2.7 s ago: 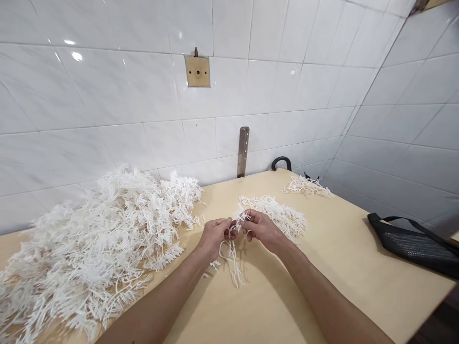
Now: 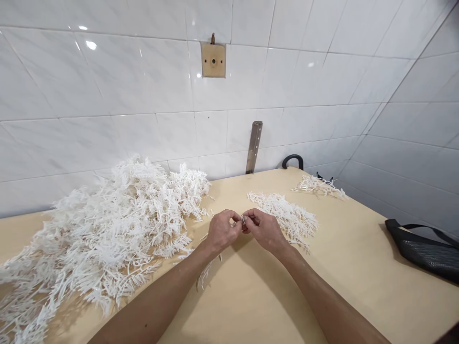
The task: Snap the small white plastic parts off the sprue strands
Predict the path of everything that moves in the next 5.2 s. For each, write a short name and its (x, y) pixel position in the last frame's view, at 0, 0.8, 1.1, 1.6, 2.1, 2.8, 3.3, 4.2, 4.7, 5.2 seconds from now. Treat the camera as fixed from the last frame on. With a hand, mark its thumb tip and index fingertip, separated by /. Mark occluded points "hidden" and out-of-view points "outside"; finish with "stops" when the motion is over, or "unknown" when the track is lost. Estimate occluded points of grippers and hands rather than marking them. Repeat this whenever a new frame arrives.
white plastic sprue strand: (222, 248) (233, 241) (236, 242) (234, 240) (233, 242) (236, 239) (237, 244) (238, 237) (237, 236) (232, 240)
left hand: (239, 222)/(243, 223) (240, 224)/(244, 225) (239, 225)/(243, 228) (240, 222)/(244, 226) (238, 226)/(241, 231) (240, 222)/(244, 223) (239, 226)/(242, 230) (242, 220)/(243, 224) (243, 224)/(245, 221) (236, 226)/(241, 232)

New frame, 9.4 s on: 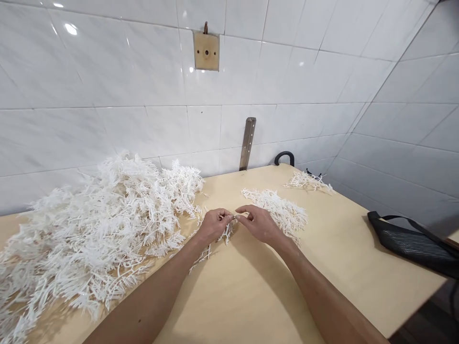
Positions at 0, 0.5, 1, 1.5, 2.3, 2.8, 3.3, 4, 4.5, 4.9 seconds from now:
right hand: (238, 215)/(236, 213) (236, 217)/(234, 218) (239, 215)/(241, 222) (238, 216)/(240, 223) (238, 215)/(237, 219) (252, 210)/(249, 213) (238, 218)/(236, 221) (266, 202)/(267, 201) (240, 214)/(236, 211) (244, 205)/(245, 206)

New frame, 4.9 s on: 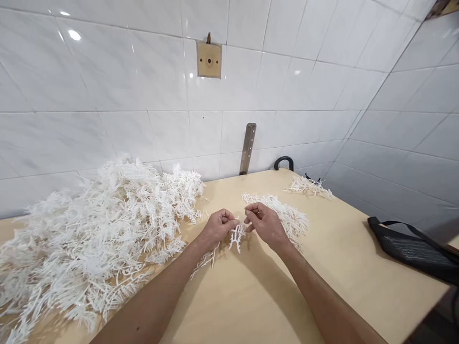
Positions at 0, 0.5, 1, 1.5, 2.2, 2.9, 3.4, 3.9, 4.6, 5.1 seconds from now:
white plastic sprue strand: (235, 235) (233, 229) (235, 225) (234, 226) (234, 227) (236, 230) stops
left hand: (242, 221)/(234, 222) (234, 215)/(232, 213) (239, 221)/(235, 227) (237, 219)/(234, 226) (237, 221)/(239, 225) (238, 220)/(236, 229) (236, 219)/(237, 223) (234, 221)/(234, 228) (236, 224)/(237, 229) (235, 224)/(238, 228)
right hand: (246, 210)/(247, 211) (237, 222)/(240, 218) (240, 218)/(242, 215) (241, 215)/(240, 214) (243, 212)/(242, 212) (243, 217)/(240, 218) (247, 211)/(246, 217) (238, 220)/(242, 227) stops

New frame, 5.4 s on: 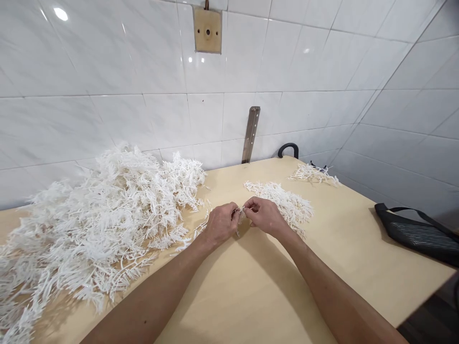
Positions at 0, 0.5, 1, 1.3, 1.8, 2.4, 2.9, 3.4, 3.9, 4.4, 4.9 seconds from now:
left hand: (238, 213)/(238, 219) (237, 212)/(238, 217) (238, 212)/(238, 219) (239, 212)/(237, 220) (236, 212)/(240, 210) (236, 210)/(235, 216) (235, 206)/(233, 213) (237, 208)/(237, 213) (237, 211)/(235, 217) stops
right hand: (246, 212)/(245, 212) (262, 200)/(261, 199) (243, 212)/(242, 213) (252, 207)/(249, 210) (239, 211)/(241, 213) (243, 210)/(241, 213) (257, 201)/(255, 197) (241, 209)/(242, 213) (257, 200)/(256, 200) (241, 214)/(240, 217) (246, 213)/(240, 220)

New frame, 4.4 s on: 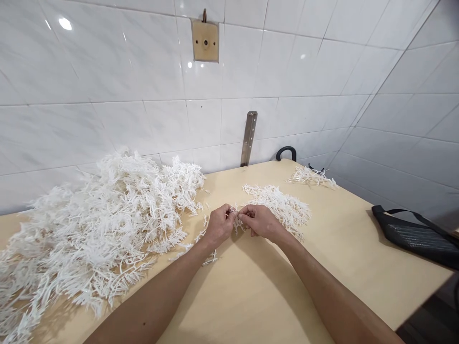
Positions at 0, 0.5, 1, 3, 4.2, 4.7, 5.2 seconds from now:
white plastic sprue strand: (235, 222) (236, 223) (230, 223) hidden (250, 216) (297, 172) (310, 171)
right hand: (240, 217)/(239, 220) (244, 216)/(239, 223) (241, 217)/(240, 224) (245, 205)/(244, 210) (266, 188)/(266, 195) (308, 165)/(309, 166) unknown

